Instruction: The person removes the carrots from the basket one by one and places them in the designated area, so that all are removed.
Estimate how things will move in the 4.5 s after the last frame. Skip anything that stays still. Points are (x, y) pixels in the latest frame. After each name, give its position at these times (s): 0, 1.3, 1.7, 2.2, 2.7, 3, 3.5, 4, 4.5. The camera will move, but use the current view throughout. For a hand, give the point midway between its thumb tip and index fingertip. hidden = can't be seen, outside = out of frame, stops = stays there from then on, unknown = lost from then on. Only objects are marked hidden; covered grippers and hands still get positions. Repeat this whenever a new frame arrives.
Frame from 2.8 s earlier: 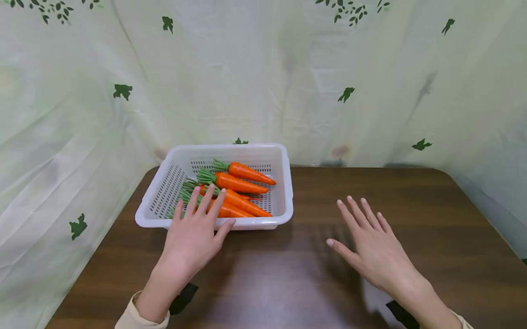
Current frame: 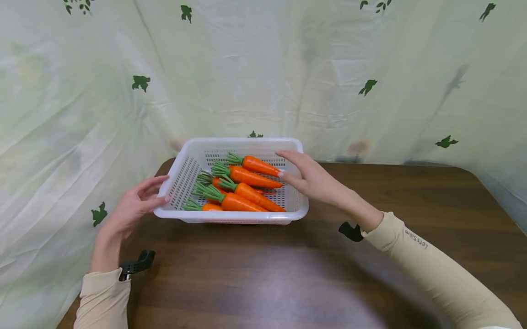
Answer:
orange carrot with green top: (259, 165) (259, 165) (259, 165) (261, 168) (257, 165) (256, 163) (252, 161) (258, 156) (275, 147)
right hand: (270, 163) (253, 159) (250, 163) (250, 167) (247, 161) (246, 158) (240, 158) (246, 151) (264, 139)

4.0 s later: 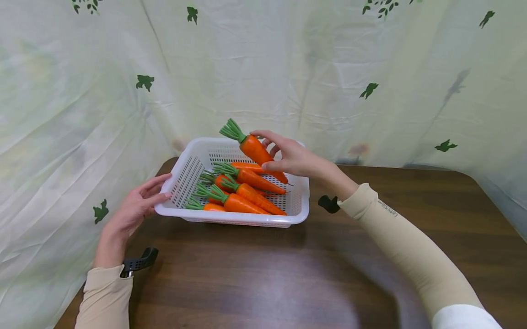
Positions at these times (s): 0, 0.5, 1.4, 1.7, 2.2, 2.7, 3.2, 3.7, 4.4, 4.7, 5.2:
orange carrot with green top: (260, 155) (277, 147) (329, 160) (334, 174) (338, 194) (337, 203) (337, 204) (329, 204) (313, 205) (309, 203) (316, 205)
right hand: (249, 151) (266, 139) (320, 150) (325, 163) (331, 185) (330, 194) (331, 196) (335, 190) (311, 197) (307, 189) (305, 189)

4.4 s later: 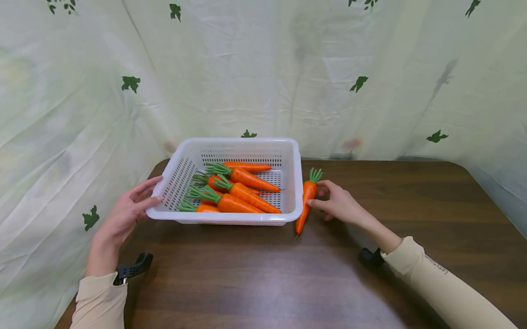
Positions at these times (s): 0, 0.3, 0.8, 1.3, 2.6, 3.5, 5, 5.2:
orange carrot with green top: (307, 202) (303, 199) (310, 201) (332, 202) stops
right hand: (305, 193) (301, 186) (299, 186) (319, 188) (325, 178) (290, 174) (226, 201) (226, 205)

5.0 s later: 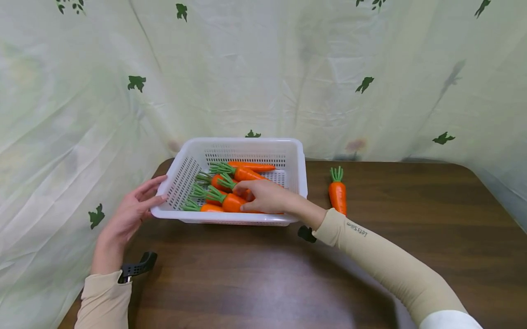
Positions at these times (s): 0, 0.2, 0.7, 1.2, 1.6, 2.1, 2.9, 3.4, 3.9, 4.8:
orange carrot with green top: (237, 204) (239, 204) (240, 207) (239, 198) (240, 186) (245, 173) (275, 161) (301, 172) (331, 184) (361, 200)
right hand: (230, 201) (230, 205) (228, 209) (229, 192) (227, 180) (232, 166) (266, 149) (292, 159) (322, 168) (351, 185)

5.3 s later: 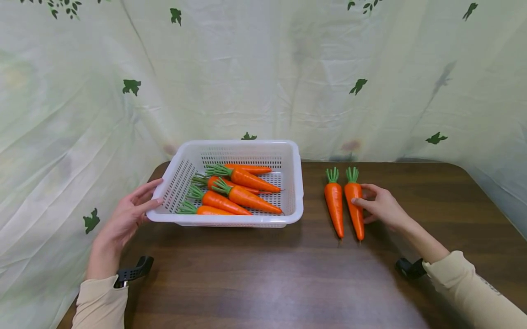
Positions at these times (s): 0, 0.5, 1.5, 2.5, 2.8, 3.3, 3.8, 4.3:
right hand: (347, 193) (348, 195) (350, 189) (304, 191) (285, 190) (257, 186) (244, 190) (237, 189)

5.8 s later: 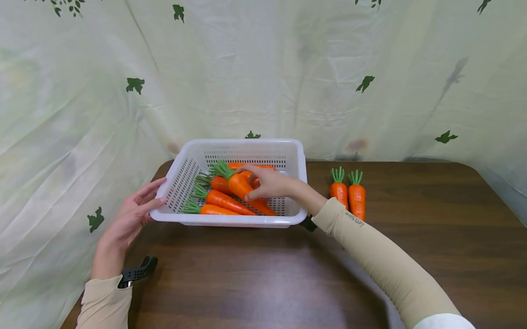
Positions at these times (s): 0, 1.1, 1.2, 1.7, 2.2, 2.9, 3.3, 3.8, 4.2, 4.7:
orange carrot with green top: (247, 193) (246, 165) (249, 160) (264, 155) (277, 168) (310, 171) (326, 176) (346, 183) (359, 189) (374, 201)
right hand: (233, 187) (236, 153) (239, 150) (254, 143) (266, 155) (301, 158) (316, 162) (336, 169) (352, 175) (369, 187)

